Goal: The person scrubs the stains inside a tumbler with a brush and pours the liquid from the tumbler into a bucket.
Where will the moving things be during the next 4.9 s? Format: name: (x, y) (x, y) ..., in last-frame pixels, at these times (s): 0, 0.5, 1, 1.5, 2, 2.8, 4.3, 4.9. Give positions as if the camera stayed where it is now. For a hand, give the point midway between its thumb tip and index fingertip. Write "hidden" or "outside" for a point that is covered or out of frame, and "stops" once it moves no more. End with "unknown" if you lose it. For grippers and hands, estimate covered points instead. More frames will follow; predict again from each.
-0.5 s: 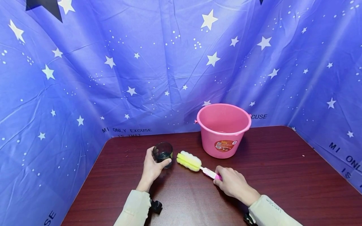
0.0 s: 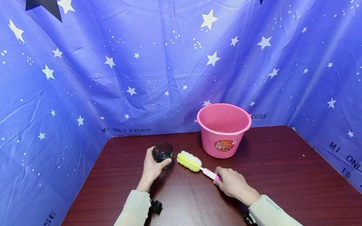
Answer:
right hand: (221, 182) (222, 181) (221, 181) (222, 179) (222, 173) (223, 163) (238, 148) (242, 143)

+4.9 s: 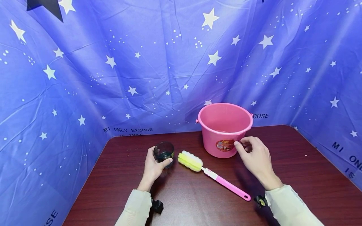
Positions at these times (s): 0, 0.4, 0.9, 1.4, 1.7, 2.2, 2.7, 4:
right hand: (244, 143) (246, 141) (248, 139) (248, 135) (249, 134) (249, 134) (249, 130) (248, 128)

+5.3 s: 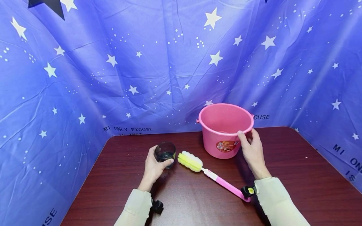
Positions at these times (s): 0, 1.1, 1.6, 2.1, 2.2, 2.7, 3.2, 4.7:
dark translucent glass tumbler: (166, 154) (164, 153) (165, 153) (164, 152) (164, 151) (165, 151) (166, 150) (170, 145)
left hand: (170, 153) (168, 151) (168, 151) (169, 150) (169, 149) (170, 149) (172, 149) (176, 143)

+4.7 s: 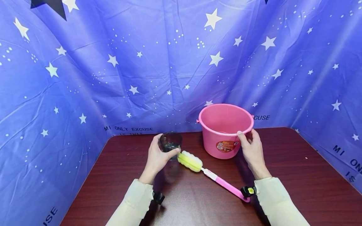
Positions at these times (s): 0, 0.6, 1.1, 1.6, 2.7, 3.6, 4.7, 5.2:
dark translucent glass tumbler: (170, 145) (174, 143) (177, 141) (181, 138) (189, 134) (191, 131) (193, 127) (193, 124)
left hand: (176, 143) (179, 142) (183, 139) (187, 136) (194, 131) (198, 127) (201, 122) (201, 119)

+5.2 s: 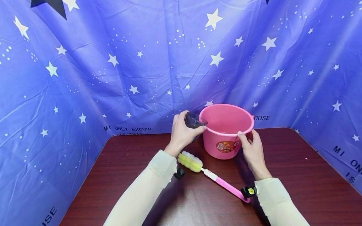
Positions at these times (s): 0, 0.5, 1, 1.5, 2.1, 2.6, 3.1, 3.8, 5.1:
dark translucent glass tumbler: (193, 124) (194, 122) (195, 121) (196, 120) (197, 119) (197, 118) stops

